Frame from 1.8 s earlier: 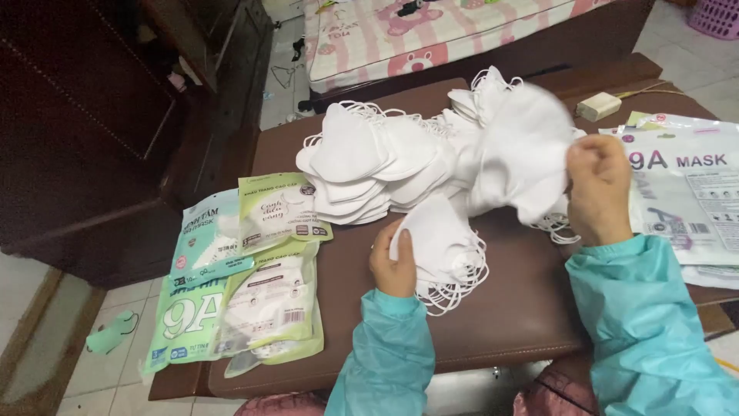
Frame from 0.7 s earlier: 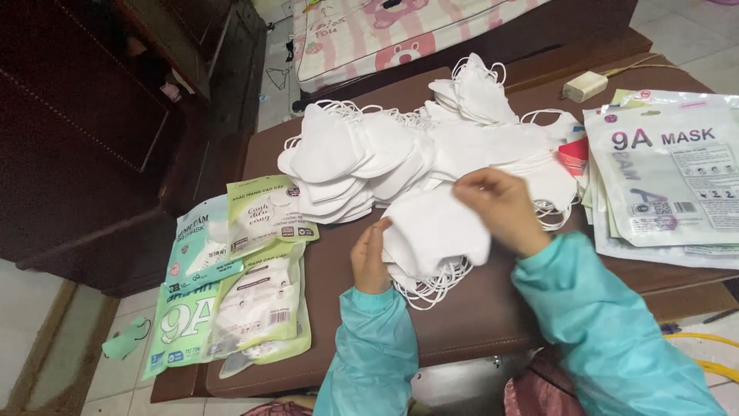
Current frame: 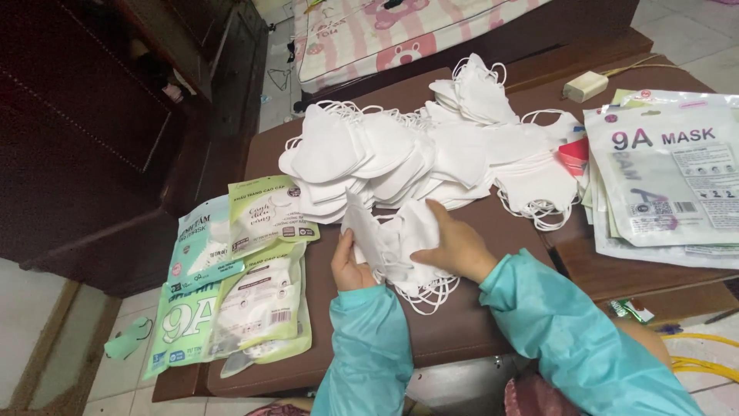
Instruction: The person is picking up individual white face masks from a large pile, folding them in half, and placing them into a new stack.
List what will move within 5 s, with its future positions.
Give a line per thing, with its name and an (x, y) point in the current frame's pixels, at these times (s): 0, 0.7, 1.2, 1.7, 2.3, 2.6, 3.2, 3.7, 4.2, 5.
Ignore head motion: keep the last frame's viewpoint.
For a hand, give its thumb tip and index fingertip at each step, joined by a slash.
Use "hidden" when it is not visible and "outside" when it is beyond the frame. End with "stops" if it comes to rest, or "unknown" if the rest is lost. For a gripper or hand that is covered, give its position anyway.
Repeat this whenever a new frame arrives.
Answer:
stack of white face masks: (398, 245) (417, 238) (414, 242) (420, 256) (417, 257) (420, 248) (418, 243) (419, 252) (418, 247) (417, 244)
white face mask: hidden (486, 207) (472, 183) (428, 215) (434, 214) (423, 230) (418, 235) hidden hidden hidden
white face mask: hidden hidden hidden hidden hidden hidden (482, 210) (429, 224) (418, 233) (417, 233)
left hand: (354, 227)/(354, 222) (390, 234)/(387, 225) (392, 230)/(389, 226) (397, 231)/(391, 228) (391, 234)/(388, 221) (395, 233)/(384, 219) (393, 239)/(391, 230) (400, 232)/(394, 226) (394, 236)/(388, 226) (402, 243)/(394, 229)
right hand: (413, 256)/(430, 202) (511, 197)/(520, 185) (506, 173)/(511, 172) (454, 204)/(459, 204) (470, 195)/(475, 193) (462, 206)/(462, 202) (500, 191)/(507, 188) (450, 211)/(455, 217) (493, 212)/(511, 179) (509, 190)/(519, 180)

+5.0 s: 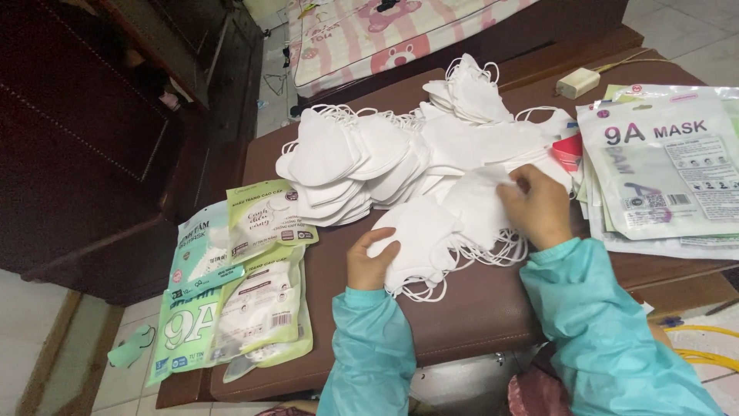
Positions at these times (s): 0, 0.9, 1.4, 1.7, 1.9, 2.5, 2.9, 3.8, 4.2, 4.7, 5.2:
stack of white face masks: (413, 245) (416, 256) (415, 250) (414, 241) (409, 239) (413, 243) (417, 248) (416, 241) (421, 256) (420, 259) (411, 249)
white face mask: (479, 202) (427, 230) (431, 225) (417, 230) (407, 229) hidden hidden hidden hidden hidden hidden
white face mask: hidden hidden hidden hidden hidden (486, 179) (424, 233) (416, 232) hidden hidden hidden
white face mask: hidden hidden hidden hidden hidden hidden hidden (490, 178) (425, 227) (428, 225) (453, 196)
left hand: (399, 244)/(391, 230) (388, 236)/(388, 236) (377, 232)/(380, 231) (395, 236)/(381, 222) (388, 237)/(351, 212) (388, 240)/(385, 224) (398, 239)/(387, 225) (388, 234)/(387, 227) (391, 231)/(392, 226) (390, 232)/(395, 228) (386, 237)/(380, 219)
right hand: (503, 188)/(513, 178) (457, 199)/(453, 194) (464, 193)/(458, 190) (446, 204)/(440, 202) (485, 182)/(488, 171) (522, 169)/(524, 163) (453, 206)/(454, 196) (523, 166)/(525, 156) (457, 198)/(450, 206) (463, 196)/(456, 212) (494, 176)/(488, 191)

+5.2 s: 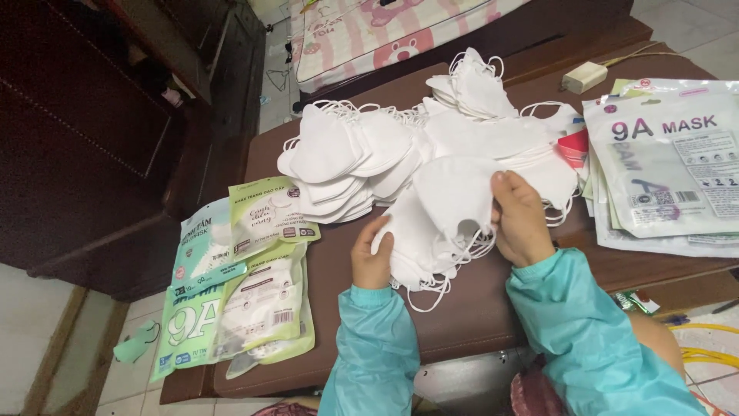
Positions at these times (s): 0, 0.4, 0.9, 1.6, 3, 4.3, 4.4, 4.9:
stack of white face masks: (413, 247) (416, 247) (415, 241) (415, 245) (422, 249) (393, 241) (394, 241) (394, 233)
white face mask: (456, 194) (416, 230) hidden hidden hidden hidden hidden hidden
white face mask: hidden hidden hidden (464, 206) (447, 200) hidden hidden hidden
left hand: (388, 235)/(382, 217) (388, 232)/(379, 222) (384, 233)/(382, 224) (386, 229)/(381, 228) (389, 229)/(393, 228) (328, 233)/(345, 214) (329, 229)/(343, 213) (357, 232)/(347, 224)
right hand: (498, 174)/(492, 189) (468, 197)/(465, 189) (489, 192)/(501, 188) (472, 189)/(488, 174) (484, 188)/(490, 180) (415, 250)/(435, 195) (418, 250)/(432, 195) (506, 201)/(528, 166)

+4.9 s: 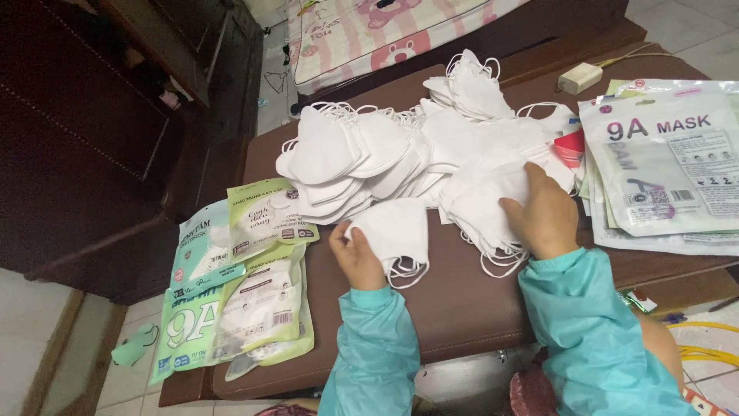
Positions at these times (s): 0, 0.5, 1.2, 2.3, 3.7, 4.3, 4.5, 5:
stack of white face masks: (393, 233) (415, 242) (416, 243) (407, 242) (419, 243) stops
white face mask: hidden hidden hidden hidden (499, 202) (421, 233) (418, 232) hidden
white face mask: hidden hidden hidden hidden hidden hidden (495, 205) (474, 194)
left hand: (356, 232)/(346, 225) (375, 232)/(383, 219) (377, 233)/(385, 221) (386, 233)/(347, 208) (392, 233)/(393, 221) (397, 230)/(390, 221) (393, 233)/(371, 209) (391, 225)/(393, 220)
right hand: (504, 201)/(526, 166) (512, 189)/(516, 181) (516, 198)/(525, 185) (496, 197)/(516, 163) (534, 169)/(536, 165) (481, 189)/(484, 169) (524, 198)/(541, 170) (511, 172)/(514, 166)

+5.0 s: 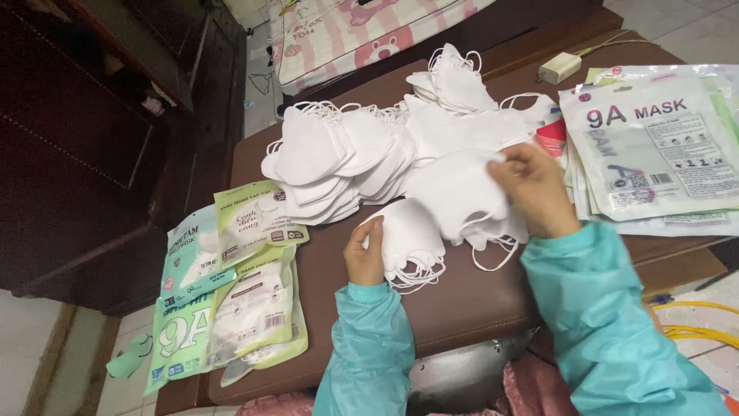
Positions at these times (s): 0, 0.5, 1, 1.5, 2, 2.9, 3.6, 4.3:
white face mask: (460, 188) (408, 224) hidden hidden hidden hidden hidden hidden
white face mask: hidden (477, 196) (473, 198) (409, 226) (408, 231) hidden hidden hidden
white face mask: hidden hidden hidden hidden hidden (474, 190) (416, 206) (407, 226)
left hand: (379, 223)/(381, 218) (378, 228)/(376, 228) (372, 226)/(368, 221) (387, 229)/(365, 209) (376, 230)/(365, 208) (387, 232)/(373, 213) (397, 227)/(386, 214) (380, 229)/(378, 216)
right hand: (495, 165)/(498, 159) (499, 198)/(512, 170) (497, 168)/(500, 156) (438, 199)/(444, 178) (498, 179)/(507, 170) (495, 178)/(522, 144) (440, 196)/(444, 195) (492, 189)/(503, 174)

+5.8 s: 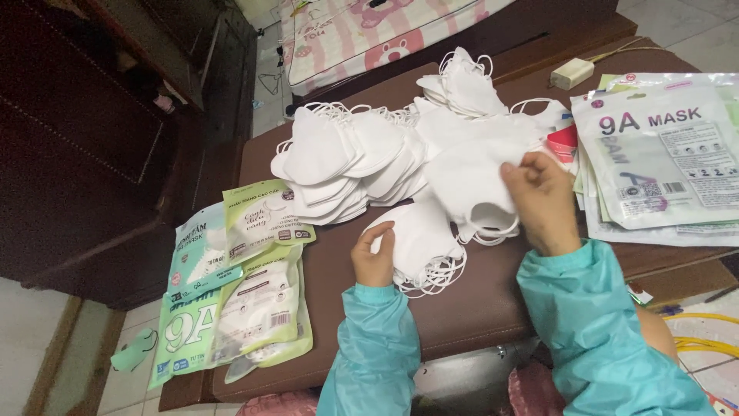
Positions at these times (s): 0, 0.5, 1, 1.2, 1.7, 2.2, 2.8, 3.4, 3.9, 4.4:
stack of white face masks: (420, 243) (420, 242) (421, 241) (422, 251) (419, 242) (420, 242) (420, 244) (421, 245) (418, 250) (398, 243)
white face mask: (476, 181) (418, 230) hidden hidden hidden hidden hidden hidden hidden hidden
white face mask: hidden (474, 196) (486, 183) (441, 213) (415, 230) hidden hidden hidden hidden hidden
white face mask: hidden hidden hidden hidden (473, 194) (470, 177) (412, 233) hidden hidden hidden
white face mask: hidden hidden hidden hidden hidden hidden (469, 192) (463, 185) (395, 239) hidden
left hand: (390, 232)/(390, 225) (391, 229)/(388, 228) (387, 231)/(382, 228) (383, 228)/(385, 224) (387, 232)/(362, 212) (380, 229)/(381, 220) (387, 234)/(357, 210) (379, 226)/(379, 220) (360, 226)/(354, 219) (359, 229)/(357, 227)
right hand: (509, 168)/(513, 165) (492, 195)/(508, 170) (515, 166)/(524, 160) (476, 185)/(480, 176) (488, 181)/(508, 155) (513, 162)/(516, 156) (478, 189)/(496, 151) (504, 165)/(506, 159) (453, 203)/(459, 186) (412, 244)/(423, 193)

